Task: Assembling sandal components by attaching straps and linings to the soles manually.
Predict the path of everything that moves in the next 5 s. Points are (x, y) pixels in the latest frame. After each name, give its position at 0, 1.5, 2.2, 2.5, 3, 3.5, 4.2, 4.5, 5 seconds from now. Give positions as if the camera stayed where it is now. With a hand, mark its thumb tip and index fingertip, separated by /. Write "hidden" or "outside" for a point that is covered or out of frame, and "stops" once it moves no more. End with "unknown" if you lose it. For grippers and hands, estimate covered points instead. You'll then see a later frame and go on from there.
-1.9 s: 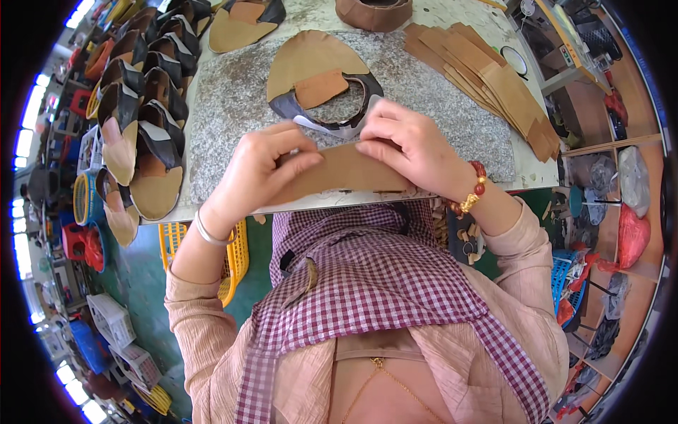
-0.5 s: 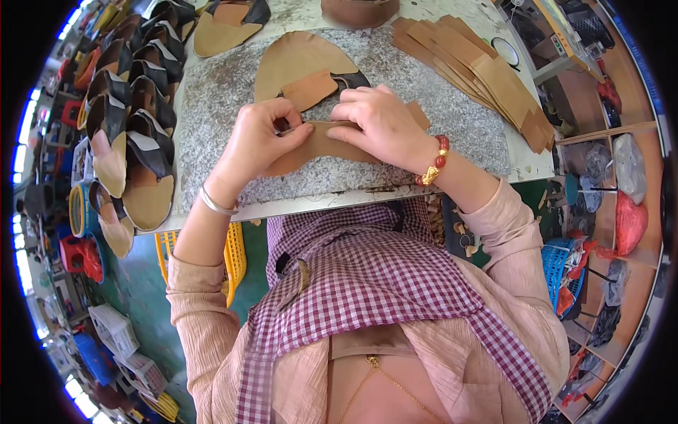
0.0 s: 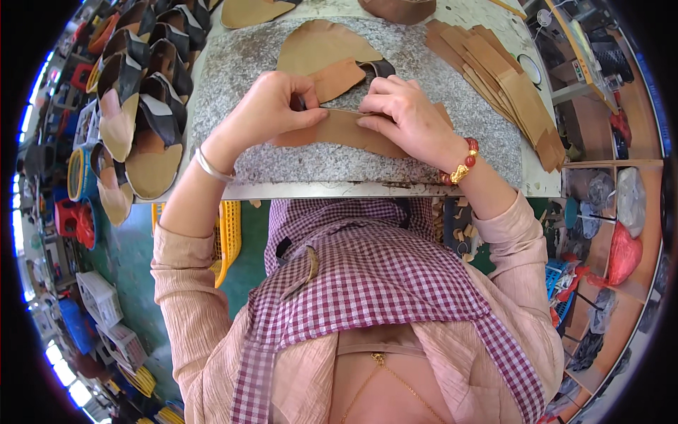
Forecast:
tan and black shoe upper: (331, 66) (332, 96) (332, 93) (325, 90) (314, 71) (316, 85) (314, 92) stops
brown leather lining strip: (344, 129) (347, 164) (352, 166) (353, 148) (351, 128) (337, 157) (329, 171) (326, 166) (323, 174)
left hand: (312, 116)/(303, 119) (324, 153)/(321, 155) (336, 148)/(332, 143) (298, 126)/(305, 120) (340, 146)/(347, 110) (325, 171)/(322, 159) (313, 175)/(306, 167) (310, 175)/(298, 166) (310, 179)/(305, 167)
right hand: (361, 124)/(366, 120) (365, 159)/(377, 158) (359, 157)/(375, 161) (371, 146)/(386, 148) (377, 89)/(380, 74) (354, 148)/(369, 142) (349, 161)/(360, 155) (339, 163)/(345, 157) (343, 193)/(346, 188)

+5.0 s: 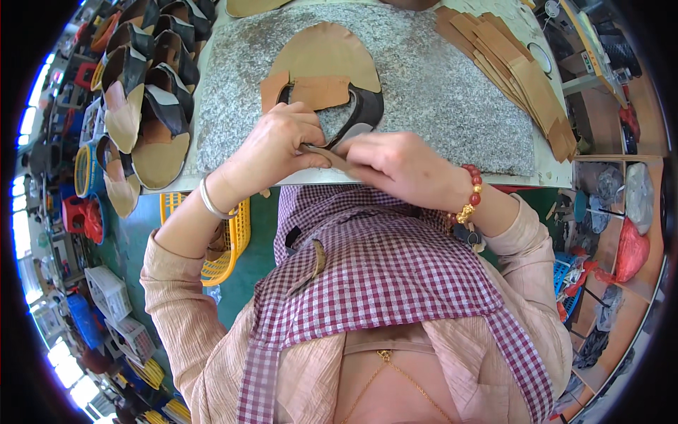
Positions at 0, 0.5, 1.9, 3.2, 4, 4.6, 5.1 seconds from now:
tan and black shoe upper: (323, 76) (321, 80) (322, 88) (327, 94) (327, 97) (348, 54) (341, 15)
brown leather lining strip: (333, 159) (333, 157) (336, 159) (342, 162) (343, 167) (349, 119) (376, 53)
left hand: (320, 164)/(314, 153) (315, 163)/(306, 157) (318, 161)/(324, 146) (319, 166)/(333, 154) (338, 172)/(352, 134) (328, 154)/(312, 152) outside
right hand: (354, 179)/(356, 174) (350, 150)/(358, 142) (351, 161)/(359, 154) (357, 146)/(363, 139) (357, 137)/(360, 126) (381, 48)/(378, 50) outside

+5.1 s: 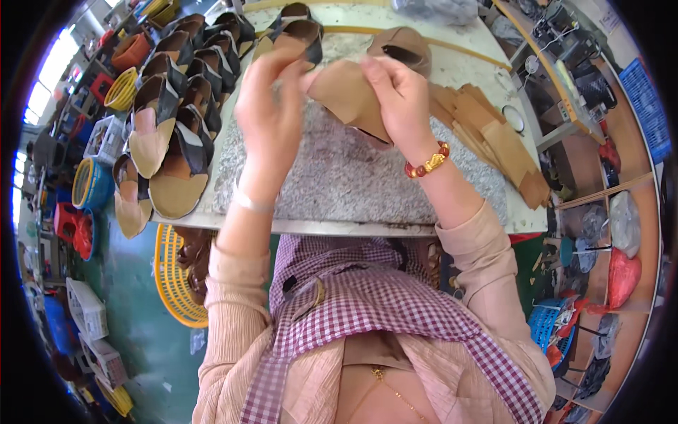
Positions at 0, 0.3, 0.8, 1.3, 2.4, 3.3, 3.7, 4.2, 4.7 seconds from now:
tan and black shoe upper: (350, 98) (345, 93) (344, 106) (323, 118) (364, 195) (375, 80) (394, 51) (390, 43) (393, 46)
brown leather lining strip: (373, 129) (346, 128) (305, 127) hidden (375, 123) (389, 151) hidden hidden hidden
tan and black shoe upper: (297, 42) (297, 42) (297, 42) (297, 42) (297, 42) (297, 42) (297, 42) (295, 29) (298, 87)
left hand: (298, 71)/(305, 70) (358, 128)/(356, 120) (341, 116)/(348, 108) (328, 124)/(334, 114) (348, 116)/(342, 114) (346, 72)/(357, 67) (346, 31)/(332, 18) (287, 46)/(289, 39) (266, 127)/(285, 111)
right hand: (366, 68)/(362, 73) (380, 68)/(362, 88) (379, 81)/(365, 103) (342, 95)/(344, 103) (382, 146)/(388, 122) (439, 124)/(421, 117) (408, 68)/(421, 42) (379, 69)/(379, 55) (401, 69)/(409, 67)

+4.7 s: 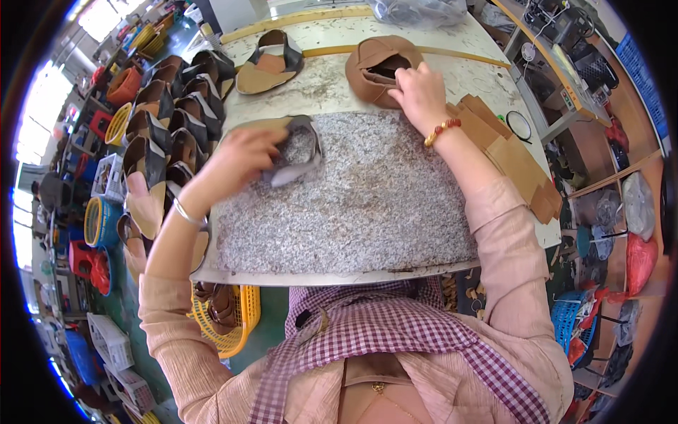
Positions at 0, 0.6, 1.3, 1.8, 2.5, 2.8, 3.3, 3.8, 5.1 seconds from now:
tan and black shoe upper: (381, 66) (399, 8) (363, 58) (366, 66) (381, 77) stops
tan and black shoe upper: (278, 143) (270, 162) (267, 169) (271, 171) (257, 187) (299, 181) (297, 92) (331, 177) (302, 177)
brown leather lining strip: (517, 164) (517, 164) (517, 164) (517, 164) (517, 164) (517, 164) (532, 178) (530, 156) (333, 240)
left hand: (258, 176)/(274, 158) (321, 191)/(311, 181) (306, 207)/(297, 206) (314, 214)/(303, 209) (307, 227)/(297, 218) (309, 236)/(300, 230) (278, 107)/(279, 95) (332, 235)/(329, 202) (313, 232)/(310, 227)
right hand: (393, 91)/(401, 87) outside (351, 40)/(356, 33) (368, 62)/(372, 49) (299, 200)/(266, 178) (338, 226)/(322, 210) (490, 143)/(493, 141) (539, 140)/(539, 141) (349, 225)/(352, 216)

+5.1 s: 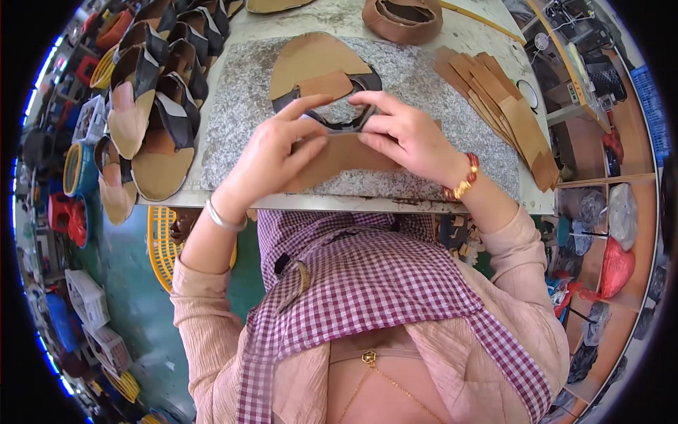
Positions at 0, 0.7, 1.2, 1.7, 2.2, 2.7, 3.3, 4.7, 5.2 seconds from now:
tan and black shoe upper: (323, 78) (328, 77) (329, 81) (326, 80) (326, 92) (337, 103) (337, 104) (346, 77) (344, 74)
brown leather lining strip: (344, 155) (353, 136) (347, 146) (342, 145) (338, 153) (347, 165) (350, 170) (361, 121) (336, 128)
left hand: (320, 146)/(317, 141) (311, 138)/(305, 140) (316, 140)/(312, 142) (318, 138)/(315, 138) (309, 144)/(308, 145) (322, 157)/(322, 157) (337, 161)/(335, 158) (313, 89)/(314, 63) (281, 60)/(291, 63)
right hand: (362, 143)/(364, 136) (369, 133)/(373, 136) (353, 136)/(361, 132) (360, 132)/(364, 127) (358, 149)/(361, 146) (362, 162)/(376, 164) (359, 166)/(373, 161) (375, 120)/(384, 127) (340, 146)/(334, 134)

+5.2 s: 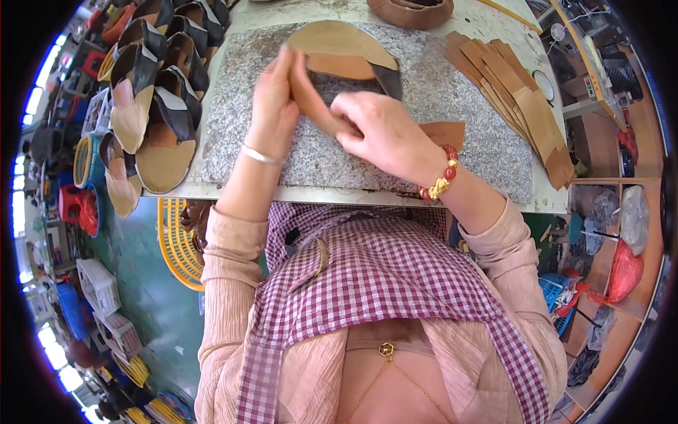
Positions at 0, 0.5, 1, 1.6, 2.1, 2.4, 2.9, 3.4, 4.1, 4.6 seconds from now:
tan and black shoe upper: (344, 59) (328, 67) (322, 73) (324, 74) (328, 76) (329, 77) (332, 84) (329, 91) (330, 105) (326, 107)
brown leather lining strip: (331, 119) (361, 141) (343, 146) (353, 141) (354, 140) (353, 143) (348, 153) (345, 159) (343, 175) (343, 167)
left hand: (279, 47)/(291, 50) (341, 144)/(344, 102) (321, 154)/(328, 130) (333, 142)/(342, 121) (335, 136)/(341, 123) (332, 146)/(328, 134) (325, 149)/(319, 147) (318, 167)/(324, 160) (327, 175)/(332, 166) (324, 175)/(335, 163)
right hand: (341, 135)/(334, 123) (368, 119)/(386, 106) (356, 136)/(373, 132) (369, 130)/(369, 122) (373, 128)/(374, 121) (370, 132)/(380, 132) (364, 141)/(373, 135) (362, 154)/(376, 151) (353, 157)/(361, 150) (366, 159)/(373, 154)

